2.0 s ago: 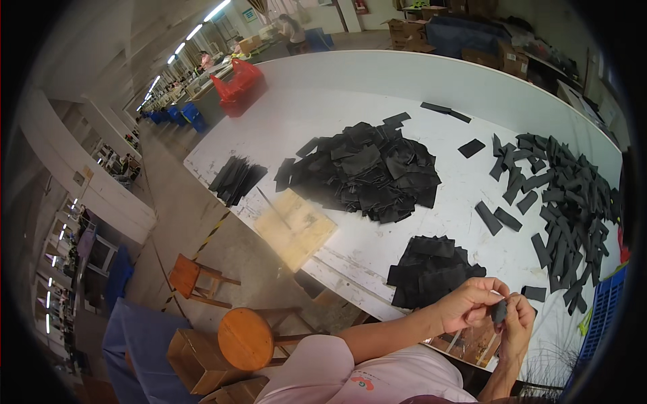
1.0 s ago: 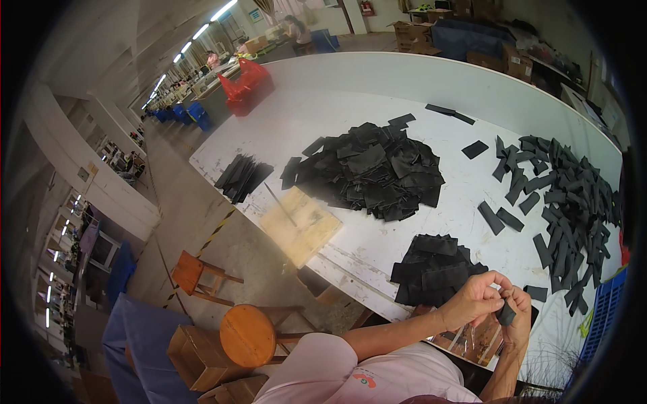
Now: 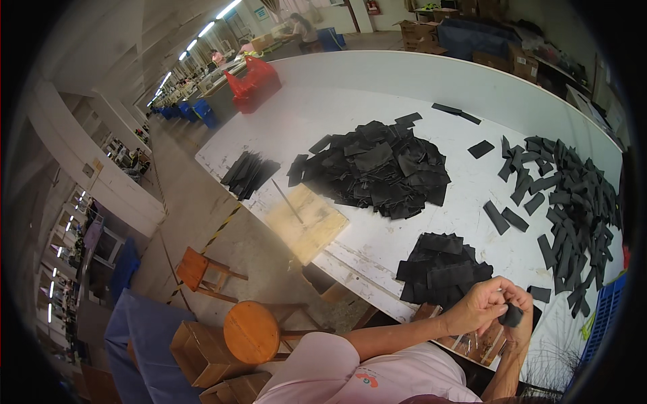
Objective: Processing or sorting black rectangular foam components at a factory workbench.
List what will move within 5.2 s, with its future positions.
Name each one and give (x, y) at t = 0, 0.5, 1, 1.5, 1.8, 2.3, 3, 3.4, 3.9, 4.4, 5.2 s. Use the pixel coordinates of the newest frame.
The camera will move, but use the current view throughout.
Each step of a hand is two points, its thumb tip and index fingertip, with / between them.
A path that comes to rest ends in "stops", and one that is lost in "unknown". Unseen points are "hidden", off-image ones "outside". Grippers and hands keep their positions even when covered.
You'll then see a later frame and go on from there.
black fabric sleeve: (511, 315) (492, 304) (500, 309) (500, 302) (505, 298) (504, 311) (481, 311) (484, 312) (477, 305) (575, 239) hidden
left hand: (502, 303)/(509, 291) (489, 291)/(497, 287) (495, 304)/(504, 297) (490, 303)/(491, 299) (504, 311)/(507, 302) (501, 320)/(503, 312) (487, 314)/(494, 309) (492, 312)/(503, 304) (479, 291)/(480, 291) (416, 269)/(417, 257) (413, 293)/(416, 288)
right hand: (506, 293)/(499, 301) (505, 295)/(501, 302) (504, 297)/(499, 303) (490, 310)/(495, 302) (496, 305)/(499, 304) (489, 317)/(489, 314) (475, 316)/(479, 312) (484, 321)/(490, 314) (471, 320)/(480, 321) (550, 274)/(541, 272) (438, 306)/(447, 294)

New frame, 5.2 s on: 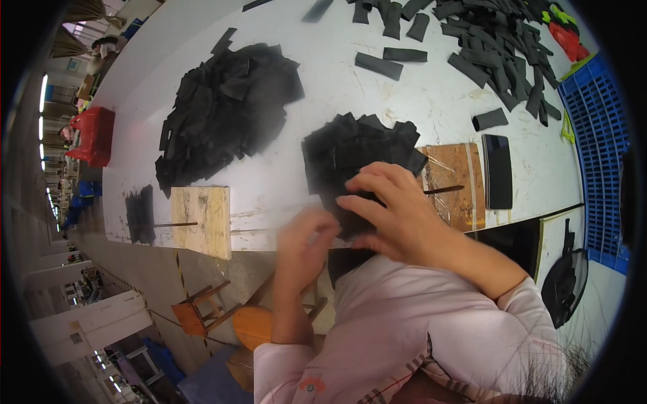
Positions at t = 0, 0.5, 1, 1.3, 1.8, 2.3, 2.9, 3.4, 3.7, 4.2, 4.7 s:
black fabric sleeve: (354, 217) (374, 237) (361, 198) (378, 222) (374, 210) (391, 220) (413, 232) (448, 242) (452, 229) (417, 185) (423, 183)
left hand: (329, 226)/(327, 221) (339, 231)/(347, 219) (345, 225)/(344, 217) (370, 215)/(367, 213) (374, 210)/(370, 197) (386, 227)/(385, 203) (405, 232)/(405, 220) (438, 250)/(442, 223) (441, 214)/(437, 205) (396, 171)/(412, 155) (425, 191)/(426, 164)
right hand: (365, 231)/(363, 214) (379, 235)/(381, 222) (372, 221)/(374, 194) (379, 218)/(379, 210) (383, 206)/(384, 210) (394, 204)/(400, 213) (421, 226)/(430, 224) (459, 231)/(468, 227) (468, 211)/(474, 210) (431, 164)/(435, 184) (427, 177)/(428, 190)

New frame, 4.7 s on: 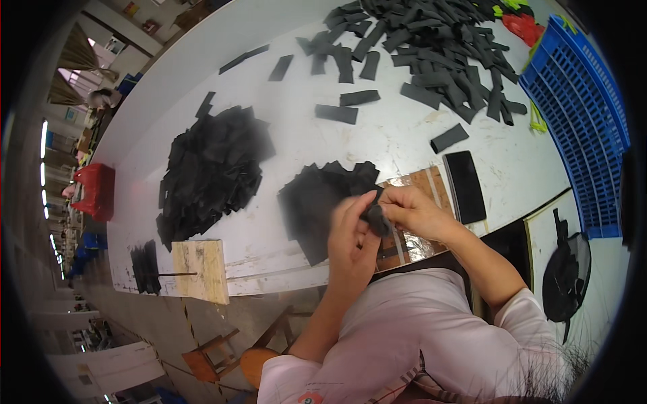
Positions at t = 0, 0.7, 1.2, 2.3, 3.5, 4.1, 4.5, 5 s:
black fabric sleeve: hidden hidden hidden hidden (367, 253) (391, 267) (384, 257) (378, 250)
left hand: (376, 222)/(371, 199) (390, 226)/(388, 216) (358, 230)/(359, 215) (345, 183)/(342, 184) (355, 261)/(347, 245) (372, 265)/(373, 259) (379, 254)/(377, 250) (376, 256)/(373, 236)
right hand: (381, 209)/(386, 220) (393, 228)/(399, 224) (391, 227)/(396, 219) (395, 241)/(396, 243) (382, 265)/(382, 249) (396, 264)/(396, 256) (392, 259)/(392, 247) (388, 244)/(388, 241)

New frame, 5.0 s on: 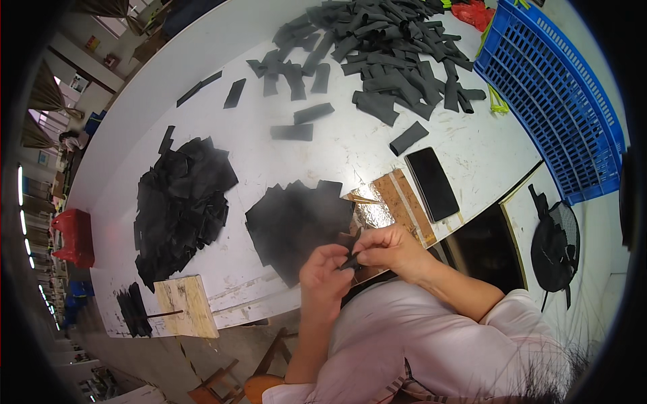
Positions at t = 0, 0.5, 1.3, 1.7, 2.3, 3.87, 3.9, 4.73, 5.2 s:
black fabric sleeve: (352, 263) (361, 286) (326, 237) (348, 237) (346, 235) (332, 242) (334, 241) hidden hidden
black fabric sleeve: hidden hidden hidden hidden hidden hidden hidden (255, 193) (298, 290)
left hand: (350, 269)/(344, 250) (358, 286)/(357, 261) (305, 228)/(315, 212) (334, 237)/(334, 217) (337, 237)/(328, 221) (304, 244)/(310, 239) (305, 245)/(310, 238) (245, 208)/(241, 208) (299, 272)/(307, 266)
right hand: (361, 255)/(360, 252) (364, 256)/(363, 262) (341, 220)/(349, 229) (352, 220)/(360, 231) (347, 221)/(352, 230) (348, 246)/(365, 238) (350, 246)/(367, 238) (351, 281)/(356, 277) (319, 291)/(309, 283)

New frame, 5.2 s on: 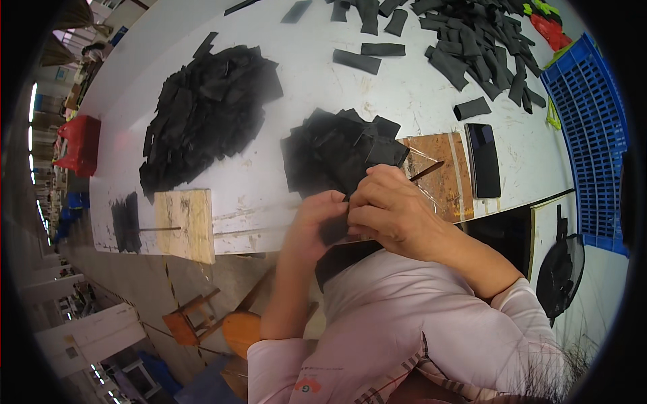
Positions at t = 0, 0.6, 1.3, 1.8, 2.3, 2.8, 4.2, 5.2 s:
black fabric sleeve: (336, 227) (358, 235) (373, 246) (355, 217) (364, 225) (376, 223) (398, 224) (415, 170)
left hand: (340, 206)/(351, 203) (337, 212)/(347, 204) (351, 242)/(355, 232) (345, 232)/(341, 226) (349, 224)/(342, 211) (366, 220)/(362, 208) (384, 222)/(381, 210) (399, 168)/(411, 151)
right hand: (362, 234)/(356, 221) (371, 227)/(369, 218) (370, 233)/(375, 224) (364, 227)/(365, 208) (376, 217)/(380, 208) (386, 227)/(382, 230) (408, 227)/(418, 216) (431, 154)/(427, 168)

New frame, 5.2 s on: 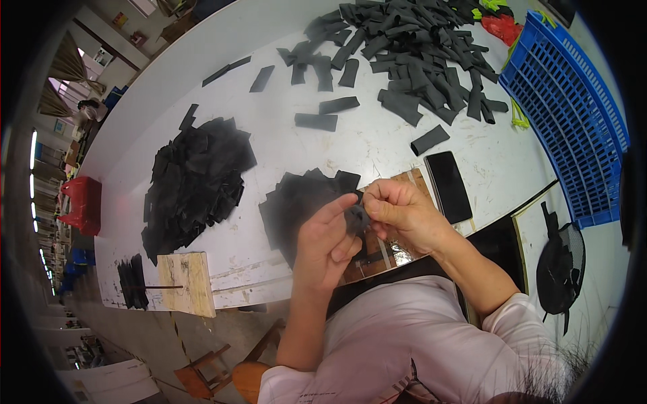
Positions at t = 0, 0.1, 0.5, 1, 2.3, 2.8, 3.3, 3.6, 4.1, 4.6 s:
black fabric sleeve: (356, 218) (355, 218) (352, 225) (354, 223) (358, 217) (351, 224) (368, 212) (354, 220) (371, 214) (364, 221)
left hand: (341, 219)/(351, 202) (346, 223)/(355, 208) (350, 217)/(351, 210) (327, 213)/(349, 182) (350, 223)/(347, 201) (341, 224)/(343, 218) (373, 217)/(374, 205) (350, 221)/(362, 208) (373, 217)/(375, 213) (372, 224)/(373, 210)
right hand: (366, 202)/(367, 214) (365, 203)/(367, 214) (363, 211)/(365, 217) (364, 202)/(371, 208) (366, 204)/(373, 217) (367, 229)/(373, 212) (366, 224)/(378, 220) (362, 231)/(378, 222) (365, 231)/(375, 225) (368, 232)/(374, 224)

